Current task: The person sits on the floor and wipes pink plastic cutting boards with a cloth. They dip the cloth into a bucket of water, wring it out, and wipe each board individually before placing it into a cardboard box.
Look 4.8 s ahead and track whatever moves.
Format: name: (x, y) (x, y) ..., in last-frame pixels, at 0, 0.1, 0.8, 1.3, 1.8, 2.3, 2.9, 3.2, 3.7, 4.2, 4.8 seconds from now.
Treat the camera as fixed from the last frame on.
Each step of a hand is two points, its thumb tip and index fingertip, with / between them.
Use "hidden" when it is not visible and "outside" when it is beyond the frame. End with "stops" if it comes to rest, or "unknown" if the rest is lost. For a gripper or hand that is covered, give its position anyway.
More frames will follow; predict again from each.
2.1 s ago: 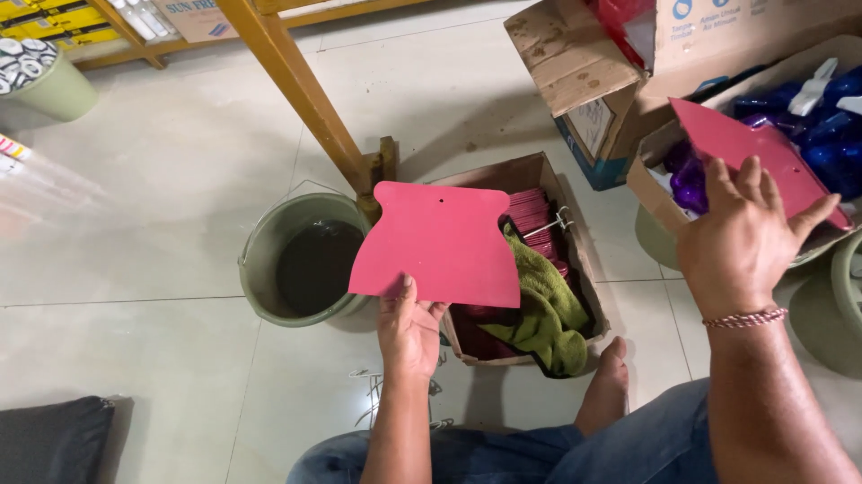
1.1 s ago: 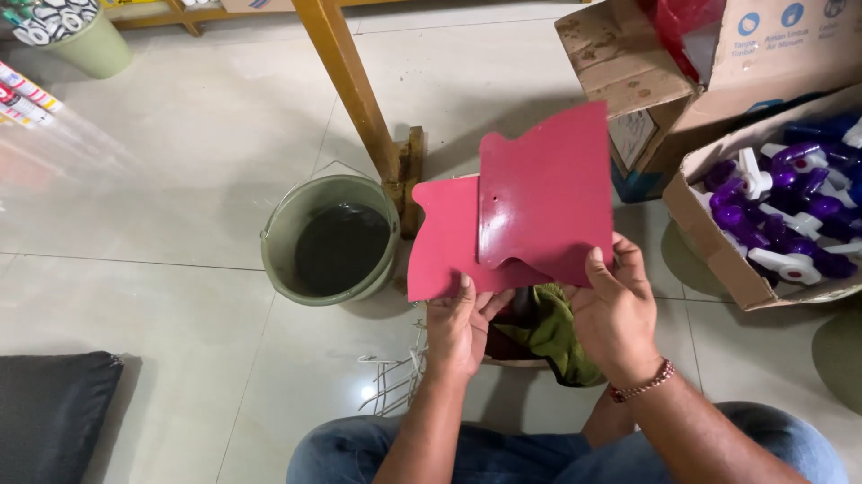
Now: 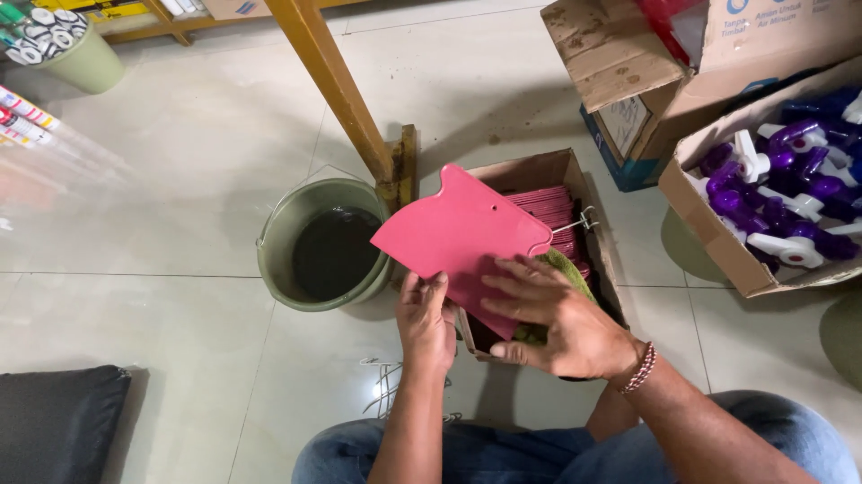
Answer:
pink plastic board: hidden hidden (442, 276) (436, 242) (465, 238) (516, 317) (517, 316) (513, 314) (490, 312) (488, 320) (498, 333)
pink plastic board: (462, 246) (461, 242) (523, 265) (544, 250) (491, 201) (510, 268) (502, 265) (498, 261) hidden hidden hidden
white metal display hook: (574, 223) (574, 223) (574, 223) (574, 223) (574, 223) (574, 223) (574, 223) (574, 223) (560, 226) (572, 238) (539, 252)
left hand: (445, 274)/(431, 254) (449, 276)/(433, 252) (419, 269)/(403, 242) (402, 276)/(413, 261) (545, 318)/(515, 268) (477, 286)/(427, 244) (472, 285)/(465, 298) (465, 284)/(460, 297) (450, 282)/(445, 294) (448, 283)/(441, 296) (444, 294)/(438, 307)
right hand: (490, 350)/(478, 305) (523, 283)/(531, 238) (587, 232)/(582, 227) (626, 217)/(626, 214) (520, 257)/(495, 249) (550, 270)/(529, 263) (539, 259)/(531, 253) (525, 274)/(528, 246) (577, 240)/(564, 219) (591, 242)/(596, 237) (581, 225)/(559, 222)

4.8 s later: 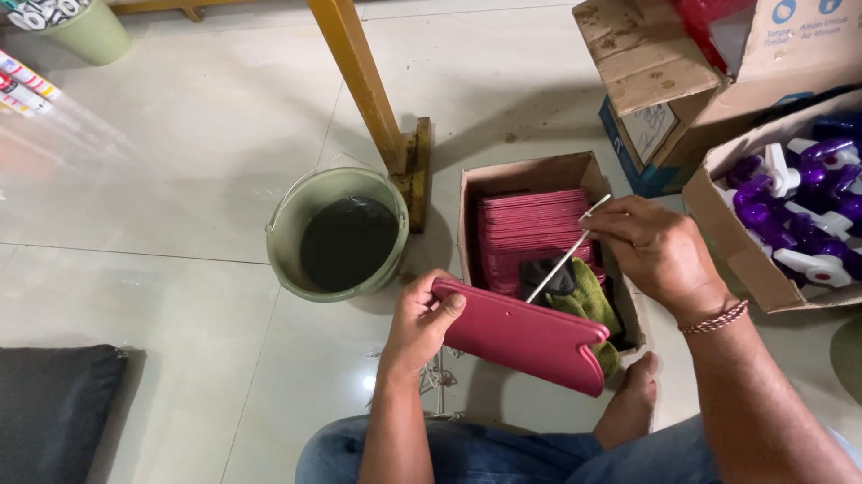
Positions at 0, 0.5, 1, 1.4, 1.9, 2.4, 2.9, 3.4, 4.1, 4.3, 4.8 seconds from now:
pink plastic board: (520, 336) (525, 331) (563, 295) (580, 312) (531, 364) (524, 342) (512, 328) (534, 337) (548, 317) (556, 331) (602, 323)
pink plastic board: hidden hidden (536, 306) (551, 321) (546, 349) (558, 298) (564, 265) (558, 260) (553, 297) (559, 312) (597, 323)
white metal display hook: (566, 255) (559, 263) (635, 252) (622, 256) (555, 289) (534, 295) (548, 278) (542, 276) (543, 336) (517, 314) (614, 274)
left hand: (467, 294)/(458, 307) (463, 306)/(472, 304) (487, 330)/(512, 346) (493, 314)/(503, 331) (489, 296)/(482, 260) (467, 279)/(468, 253) (447, 274)/(448, 253) (471, 278)/(476, 264) (477, 276)/(475, 272) (480, 278)/(464, 270) (487, 276)/(489, 271)
right hand: (608, 230)/(586, 226) (593, 231)/(575, 225) (699, 190)/(656, 212) (646, 200)/(633, 215) (573, 266)/(562, 264) (554, 274)/(537, 244) (568, 251)/(571, 215) (565, 243)/(571, 209) (552, 279)/(529, 260) (565, 233)/(540, 266) (610, 271)/(584, 242)

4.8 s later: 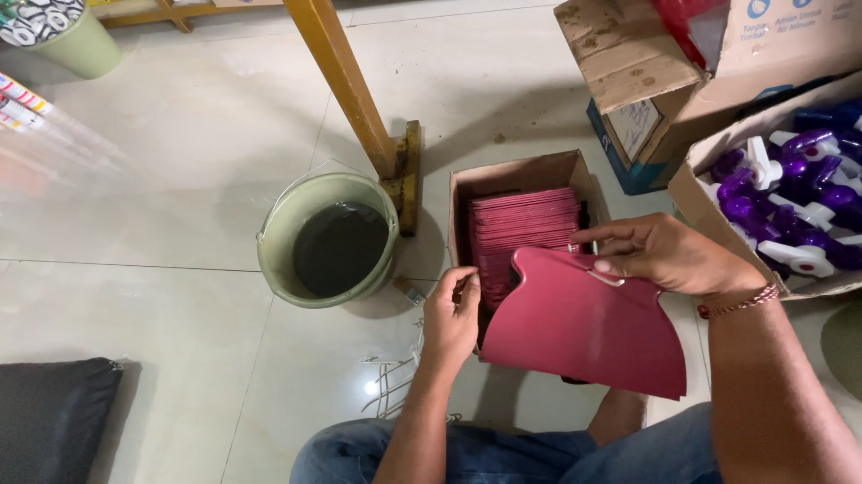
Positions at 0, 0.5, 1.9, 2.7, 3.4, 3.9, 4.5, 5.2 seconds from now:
pink plastic board: (586, 323) (619, 286) (597, 296) (599, 283) stops
pink plastic board: (586, 323) (621, 287) hidden hidden hidden hidden hidden hidden
white metal display hook: (599, 273) (659, 233) (596, 260) (606, 255) (615, 250) stops
green and black cloth: (604, 285) (604, 285) (604, 285) (482, 341) (495, 278) (448, 298) (361, 277) (250, 259)
cardboard box of pink boards: (528, 245) (528, 259) (464, 273) (474, 279) stops
left hand: (476, 279)/(479, 273) (529, 379)/(521, 373) (418, 362)/(429, 368) (450, 332)/(453, 324) (448, 272)/(452, 267) (391, 270)/(400, 275) (455, 290)/(442, 269) (336, 246)/(353, 251)
right hand: (597, 270)/(571, 242) (658, 232)/(641, 200) (608, 256)/(592, 239) (579, 277)/(579, 259) (503, 283)/(495, 273) (500, 309)/(500, 278) (409, 245)/(411, 209) (342, 222)/(330, 193)

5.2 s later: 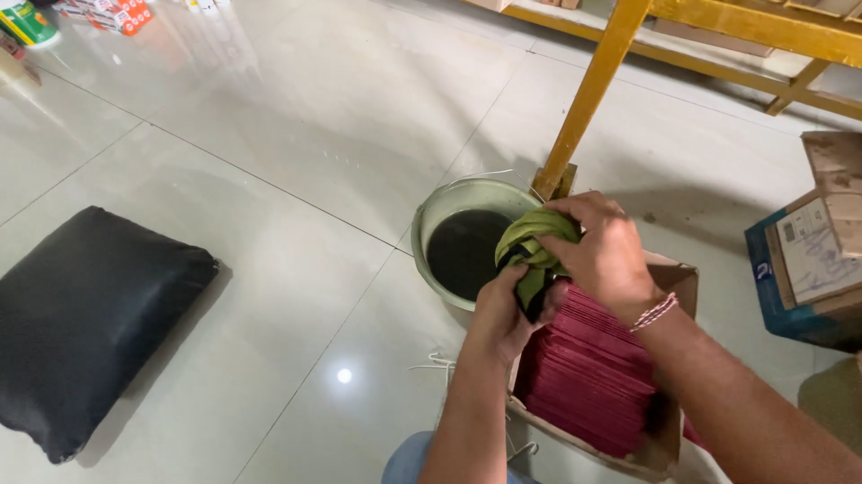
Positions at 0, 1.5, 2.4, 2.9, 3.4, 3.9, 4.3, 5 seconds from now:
green and black cloth: (535, 253) (487, 245) (477, 233) (473, 235) (482, 236) (467, 216) (482, 243) (481, 235)
left hand: (532, 261)/(545, 273) (476, 227)/(478, 225) (486, 232)/(479, 233) (466, 230)/(463, 226) (469, 226)/(471, 223) (461, 243)/(455, 243) (484, 256)/(475, 260) (477, 232)/(470, 229)
right hand: (545, 241)/(548, 209) (498, 258)/(502, 252) (488, 221)/(488, 219) (478, 242)/(486, 236) (477, 241)/(477, 242) (501, 230)/(482, 197) (487, 231)/(485, 227) (479, 236)/(490, 239)

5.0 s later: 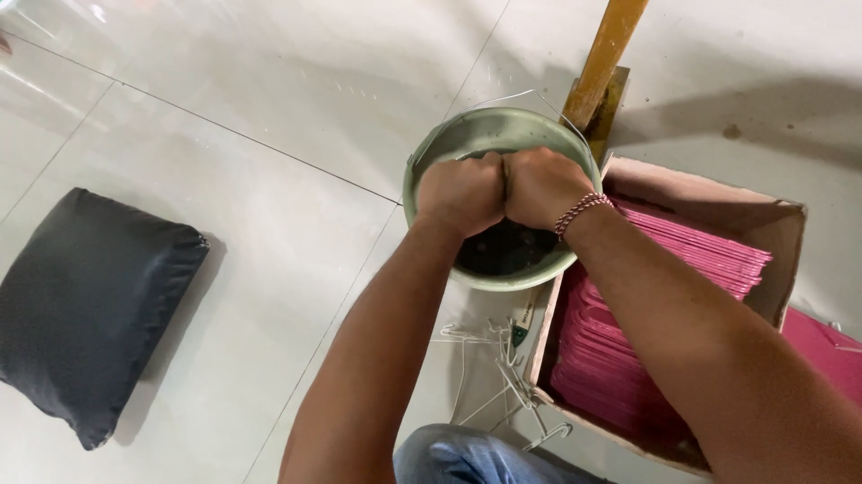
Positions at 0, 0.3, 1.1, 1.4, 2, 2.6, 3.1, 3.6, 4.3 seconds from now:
green and black cloth: (505, 181) (505, 182) (462, 163) (457, 160) (566, 195) (816, 393) (765, 346) (743, 348) (753, 317)
left hand: (496, 185)/(487, 181) (493, 182)/(488, 181) (460, 198)/(437, 162) (498, 165)/(444, 158) (542, 217)/(512, 169) (725, 373)/(710, 369) (644, 329)/(654, 320) (637, 325)/(603, 256) (631, 313)/(650, 283)
right hand: (499, 188)/(515, 189) (496, 187)/(513, 190) (542, 218)/(515, 196) (538, 220)/(505, 175) (632, 178)/(640, 160) outside outside/(844, 314) outside outside

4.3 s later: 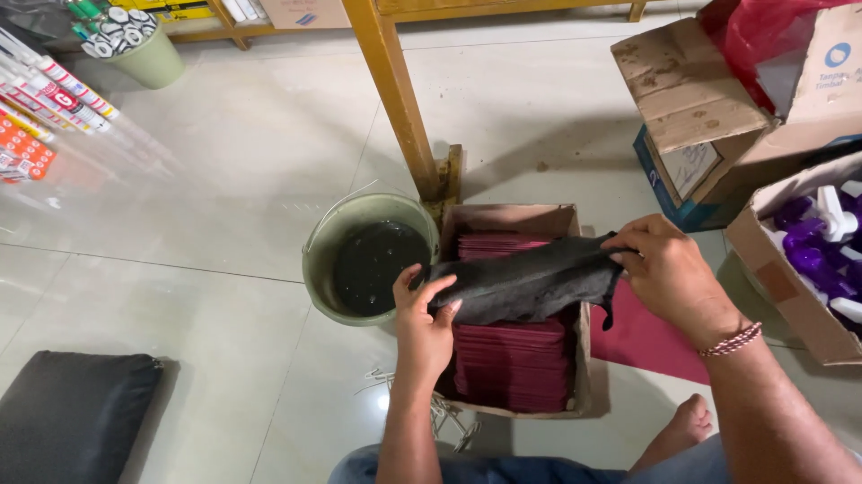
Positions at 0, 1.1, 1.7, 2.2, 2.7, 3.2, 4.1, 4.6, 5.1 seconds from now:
pink plastic board: hidden hidden hidden (531, 228) (481, 185) (500, 259) (482, 247) (432, 272) (441, 274)
green and black cloth: (525, 282) (511, 289) (654, 223) (649, 219) (627, 227) (501, 301) (484, 302) (487, 324) (517, 281)
left hand: (454, 304)/(454, 280) (528, 334)/(538, 315) (514, 242)/(507, 230) (513, 227)/(509, 231) (466, 225)/(456, 224) (469, 299)/(479, 283) (419, 305)/(469, 276) (369, 307)/(400, 273) (384, 294)/(420, 268)
right hand: (629, 257)/(607, 247) (535, 282)/(516, 293) (692, 196)/(667, 209) (680, 183)/(655, 211) (643, 202)/(631, 220) (503, 348)/(489, 289) (486, 361)/(463, 307) (503, 392)/(469, 336) (513, 323)/(497, 278)

